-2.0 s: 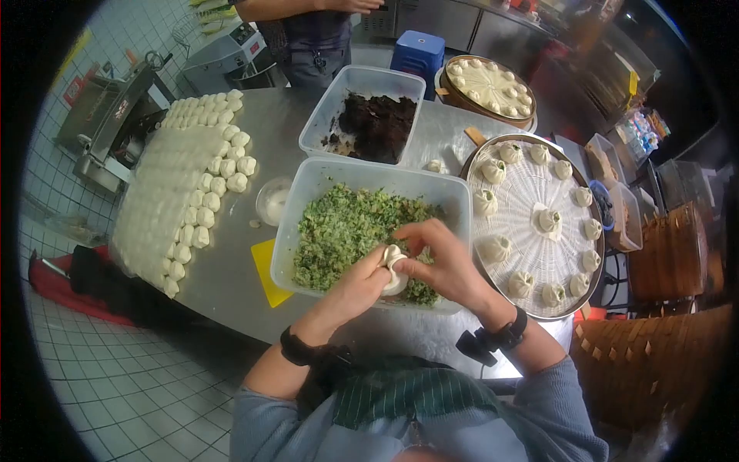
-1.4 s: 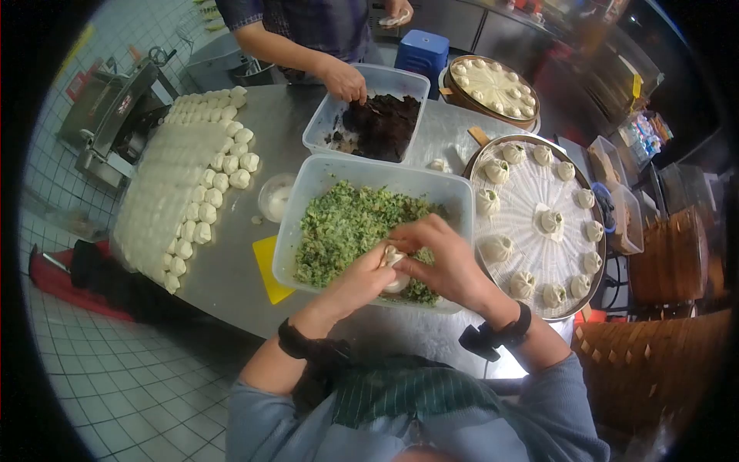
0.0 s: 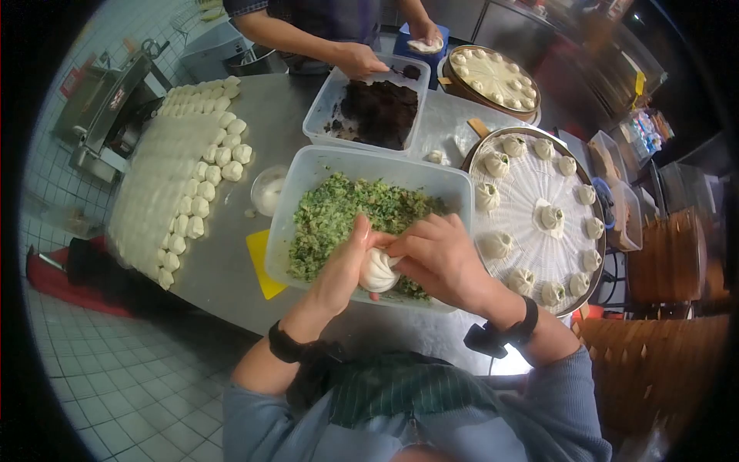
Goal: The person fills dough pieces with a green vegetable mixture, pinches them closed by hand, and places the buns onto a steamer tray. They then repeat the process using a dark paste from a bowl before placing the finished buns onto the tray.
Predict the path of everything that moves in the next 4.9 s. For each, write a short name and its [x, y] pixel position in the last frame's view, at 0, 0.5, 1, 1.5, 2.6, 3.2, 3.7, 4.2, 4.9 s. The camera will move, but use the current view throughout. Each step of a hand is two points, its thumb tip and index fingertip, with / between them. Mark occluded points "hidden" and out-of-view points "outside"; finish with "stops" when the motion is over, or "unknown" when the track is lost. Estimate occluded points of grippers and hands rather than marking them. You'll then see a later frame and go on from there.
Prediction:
vegetable-filled pleated bun: [379, 270] [370, 276] [304, 301] [258, 286] [267, 261] [316, 308] [495, 279] [565, 183] [550, 180]
left hand: [356, 215]/[399, 246] [363, 215]/[398, 259] [302, 222]/[345, 259] [235, 237]/[280, 277] [246, 217]/[287, 246] [331, 241]/[367, 282] [473, 210]/[502, 234] [548, 230]/[539, 239] [533, 253]/[524, 265]
right hand: [403, 269]/[397, 256] [399, 281]/[387, 267] [326, 298]/[312, 291] [311, 239]/[311, 228] [275, 250]/[277, 242] [321, 302]/[310, 290] [497, 303]/[509, 248] [562, 190]/[565, 171] [638, 240]/[636, 240]

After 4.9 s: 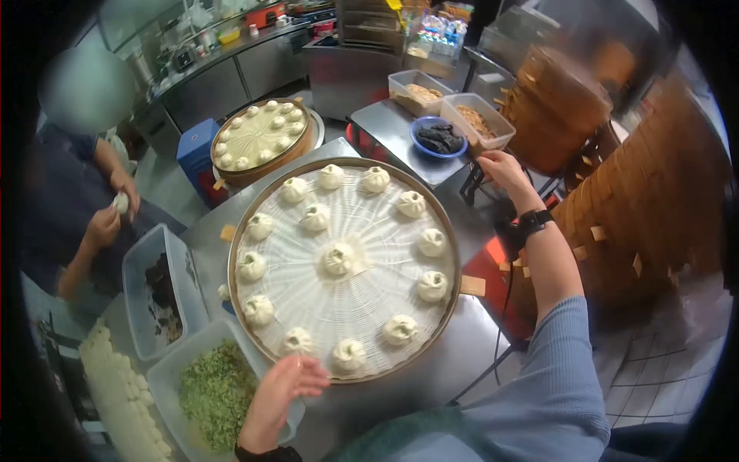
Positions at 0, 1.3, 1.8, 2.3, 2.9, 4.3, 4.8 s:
blue bowl of black paste: [439, 137] [439, 137] [447, 167] [455, 200] [520, 188] outside outside

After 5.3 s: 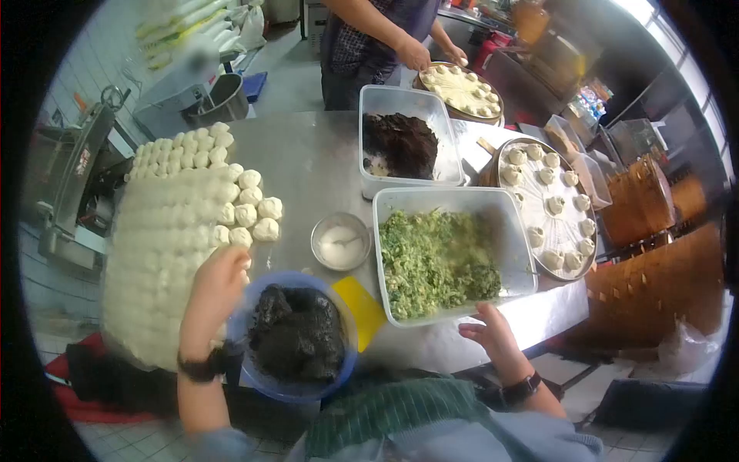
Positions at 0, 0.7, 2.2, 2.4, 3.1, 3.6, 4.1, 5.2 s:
blue bowl of black paste: [293, 336] [293, 336] [293, 336] [293, 336] [290, 339] [304, 330] [361, 294] [372, 291]
clear tub of green vegetable filling: [450, 255] [448, 247] [423, 156] stops
clear tub of dark brown paste: [406, 141] [391, 140] [318, 145] stops
small metal bowl of white powder: [341, 241] [341, 241] [341, 241] [341, 241] [341, 241] [341, 241] [341, 241] [289, 248]
left hand: [241, 261]/[243, 254] [344, 161]/[337, 163] [282, 216]/[277, 225] [251, 283]/[250, 286] [253, 386]/[244, 378] [265, 377]/[249, 358] [316, 327]/[305, 313] [274, 262]/[273, 252]
right hand: [483, 305]/[475, 307] [501, 282]/[491, 275] [391, 267]/[387, 249] [358, 255]/[362, 240] [322, 282]/[309, 280] [480, 219]/[482, 209] [471, 171]/[457, 170] [397, 221]/[393, 214]

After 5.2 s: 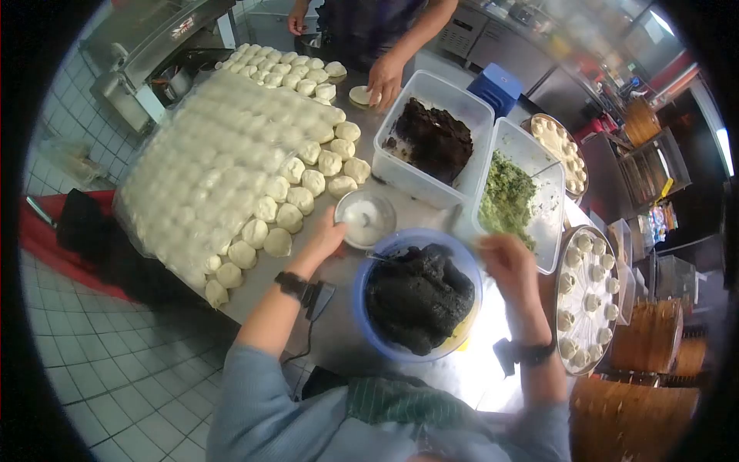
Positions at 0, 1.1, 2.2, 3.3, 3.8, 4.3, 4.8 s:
dough piece made into dark paste bun: [342, 186] [343, 191] [316, 341] [313, 329] [310, 331] [311, 330] [328, 347]
small metal bowl of white powder: [365, 219] [338, 254] stops
metal filling spatula: [380, 258] [380, 258] [378, 257] [370, 245] [416, 272] [462, 299] [455, 270]
left hand: [342, 224]/[344, 214] [337, 196]/[335, 187] [313, 343]/[306, 333] [324, 306]/[311, 277] [318, 313]/[306, 287] [305, 315]/[303, 298] [299, 331]/[321, 312]
right hand: [486, 252]/[486, 243] [501, 321]/[500, 309] [390, 273]/[382, 247] [365, 250]/[363, 238] [415, 269]/[416, 265] [483, 320]/[484, 313] [479, 295]/[481, 295]

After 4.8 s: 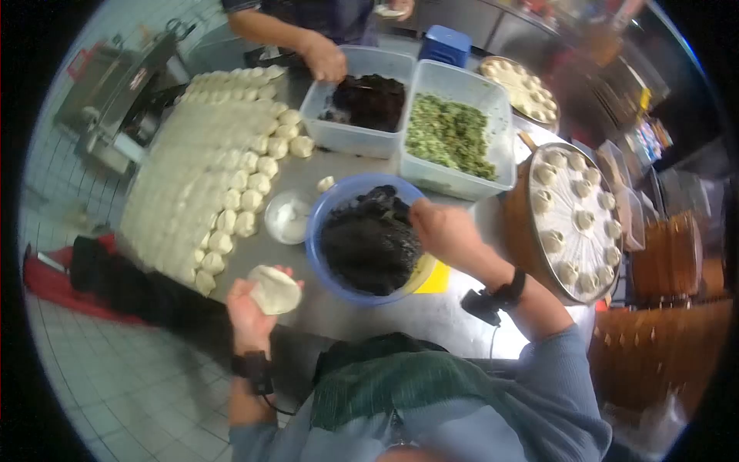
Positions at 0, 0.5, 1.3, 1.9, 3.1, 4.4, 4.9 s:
dough piece made into dark paste bun: [275, 290] [325, 296] [363, 227] [330, 232] [401, 282] [401, 260] [403, 264]
metal filling spatula: [401, 206] [377, 206] [400, 239] [405, 227] hidden hidden hidden
left hand: [249, 280]/[269, 263] [311, 280]/[322, 270] [381, 229]/[374, 216] [338, 231]/[325, 216] [407, 288]/[413, 261] [396, 259]/[409, 236] [397, 256]/[407, 233]
right hand: [416, 217]/[421, 217] [400, 215]/[404, 214] [424, 245]/[422, 243] [432, 240]/[434, 242] [418, 266]/[418, 255] [425, 264]/[429, 251] [424, 261]/[428, 246]

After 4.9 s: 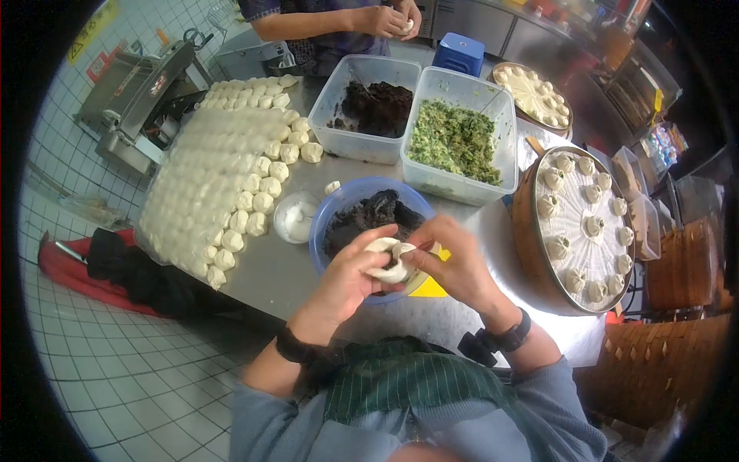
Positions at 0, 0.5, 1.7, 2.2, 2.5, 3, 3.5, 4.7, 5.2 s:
dough piece made into dark paste bun: [389, 261] [390, 265] [386, 253] [381, 269] [376, 272] [356, 228] [335, 253] [515, 252] [616, 207]
left hand: [383, 253]/[396, 232] [389, 256]/[406, 240] [357, 194]/[408, 226] [364, 197]/[411, 243] [359, 205]/[405, 249] [342, 173]/[367, 222] [305, 211]/[352, 240] [487, 197]/[513, 215] [500, 197]/[504, 217]
right hand: [409, 259]/[414, 245] [403, 255]/[406, 241] [408, 255]/[408, 237] [399, 267]/[393, 253] [395, 272]/[389, 261] [380, 243]/[367, 222] [386, 245]/[390, 244] [527, 262]/[548, 216] [608, 207]/[618, 199]

